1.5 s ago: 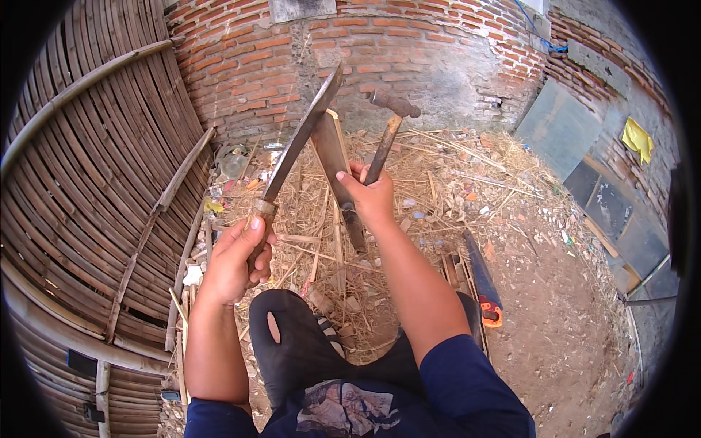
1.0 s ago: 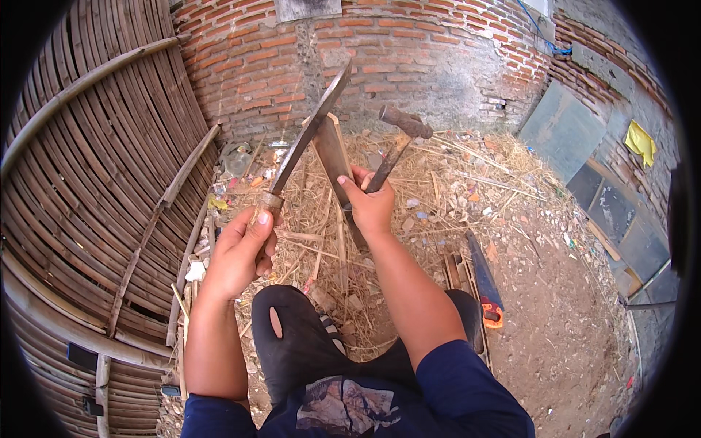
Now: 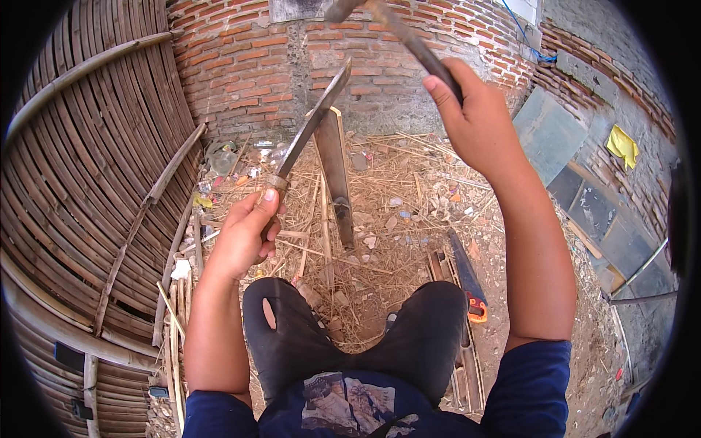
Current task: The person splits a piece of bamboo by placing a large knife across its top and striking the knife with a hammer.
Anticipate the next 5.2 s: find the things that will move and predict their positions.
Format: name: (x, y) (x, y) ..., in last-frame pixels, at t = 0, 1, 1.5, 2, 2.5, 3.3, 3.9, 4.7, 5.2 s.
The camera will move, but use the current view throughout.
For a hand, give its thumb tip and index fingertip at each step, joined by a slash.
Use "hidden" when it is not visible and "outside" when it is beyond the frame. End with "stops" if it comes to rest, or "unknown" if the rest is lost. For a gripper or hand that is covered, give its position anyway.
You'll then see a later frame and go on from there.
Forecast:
large knife with wooden handle: (303, 136) (301, 136) (287, 132) (318, 136) (332, 134) (331, 152) (326, 150) (316, 145) (333, 145)
hammer with dark wooden handle: (403, 35) (369, 83) (399, 173) (383, 74) (404, 87) (384, 99) (412, 42) (391, 132) (403, 183)
half-round bamboo piece: (336, 175) (331, 176) (323, 173) (341, 176) (347, 178) (349, 177) (345, 178) (337, 177) (359, 176)
left hand: (271, 185)/(282, 212) (276, 187)/(283, 212) (271, 180)/(278, 202) (300, 190)/(302, 211) (308, 193)/(308, 214) (310, 203)/(313, 222) (304, 203)/(308, 223) (298, 197)/(302, 217) (300, 193)/(300, 210)
right hand: (424, 83)/(435, 78) (397, 113)/(415, 109) (418, 175)/(429, 166) (411, 100)/(424, 108) (424, 117)/(436, 122) (409, 116)/(428, 119) (437, 82)/(450, 93) (410, 161)/(423, 159) (413, 204)/(416, 218)

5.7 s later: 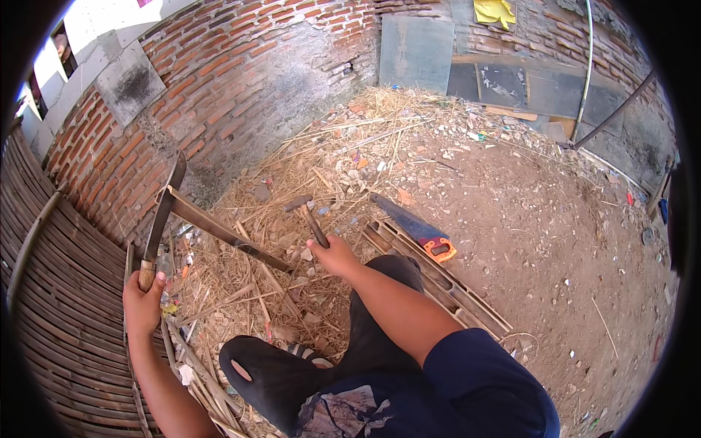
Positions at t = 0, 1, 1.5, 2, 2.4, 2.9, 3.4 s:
large knife with wooden handle: (160, 219) (166, 219) (178, 204) (187, 206) (187, 209) stops
hammer with dark wooden handle: (312, 222) (305, 223) (307, 193) (221, 145) (217, 113) (205, 112) (199, 89)
half-round bamboo piece: (227, 234) (241, 231) (231, 216) (223, 220) (222, 222) stops
left hand: (162, 273)/(155, 281) (156, 271)/(148, 270) (171, 254)/(161, 256) (184, 259)/(174, 259) (185, 262)/(174, 264) (184, 264)/(174, 267) (185, 268)/(173, 266)
right hand: (308, 242)/(321, 253) (300, 245)/(313, 254) (320, 219)/(326, 219) (245, 160)/(264, 153) (246, 148)/(269, 140) (232, 140)/(254, 132) (220, 132)/(247, 130)

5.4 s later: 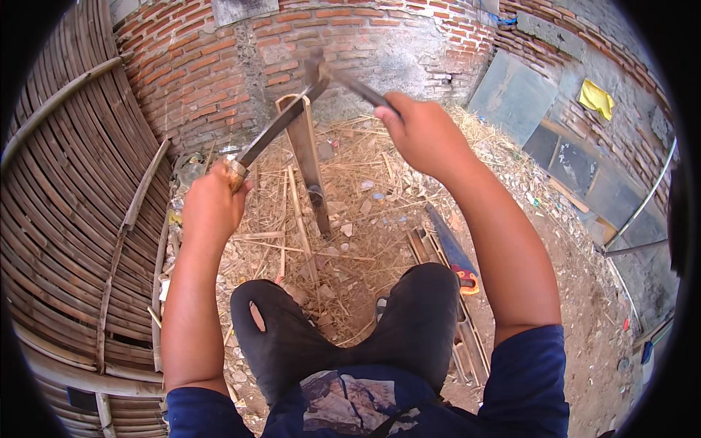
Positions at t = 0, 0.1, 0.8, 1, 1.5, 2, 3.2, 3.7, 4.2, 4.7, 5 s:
large knife with wooden handle: (269, 134) (269, 132) (271, 132) (274, 133) (274, 135) (276, 138) (281, 164) (285, 162) (287, 167) (289, 170) (289, 172)
hammer with dark wooden handle: (353, 85) (347, 86) (385, 16) (345, 87) (349, 82) (348, 91) (344, 130) (364, 80) (383, 68) (367, 87) (344, 148)
left hand: (249, 184)/(223, 182) (247, 183)/(222, 182) (250, 184)/(224, 185) (253, 185)/(228, 185) (253, 188)/(231, 186) (247, 195)/(229, 192) (251, 208)/(236, 203) (253, 212)/(240, 205) (257, 214)/(244, 209) (261, 215)/(251, 210) (262, 215)/(252, 210)
right hand: (381, 111)/(393, 109) (374, 112)/(386, 114) (402, 42)/(411, 51) (373, 103)/(389, 102) (381, 110)/(397, 112) (378, 105)/(393, 107) (371, 152)/(385, 151) (382, 128)/(393, 136) (390, 117)/(400, 125) (381, 126)/(390, 137) (360, 171)/(373, 175)

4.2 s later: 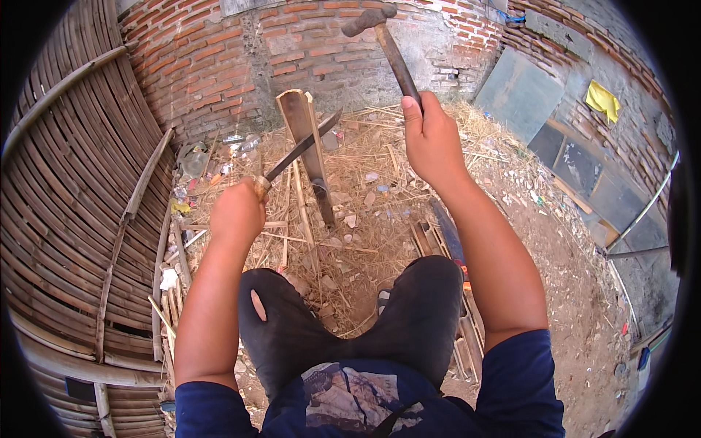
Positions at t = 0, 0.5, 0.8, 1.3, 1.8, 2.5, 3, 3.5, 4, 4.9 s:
large knife with wooden handle: (292, 154) (294, 158) (295, 160) (299, 157) (294, 155) (287, 157) (291, 160) (283, 164) (276, 162) (275, 169)
hammer with dark wooden handle: (393, 57) (376, 76) (351, 136) (358, 121) (411, 69) (407, 140) (415, 115) (408, 82) (336, 132) (396, 57)
half-round bamboo piece: (311, 159) (310, 157) (309, 154) (313, 149) (309, 145) (309, 147) (305, 144) (297, 149) (287, 150) (285, 151)
left hand: (261, 201)/(248, 196) (265, 202)/(255, 198) (266, 202)/(256, 198) (273, 199)/(263, 194) (264, 189)/(248, 183) (255, 189)/(240, 180) (261, 196)/(242, 192) (255, 204)/(238, 201) (248, 203)/(233, 202) (246, 210)/(236, 206)
right hand: (399, 105)/(408, 115) (389, 115)/(398, 127) (366, 160)/(379, 165) (378, 140)/(389, 149) (417, 108)/(415, 122) (413, 175)/(408, 185) (421, 160)/(412, 166) (402, 118)/(406, 120) (361, 153)/(372, 158) (385, 106)/(389, 114)

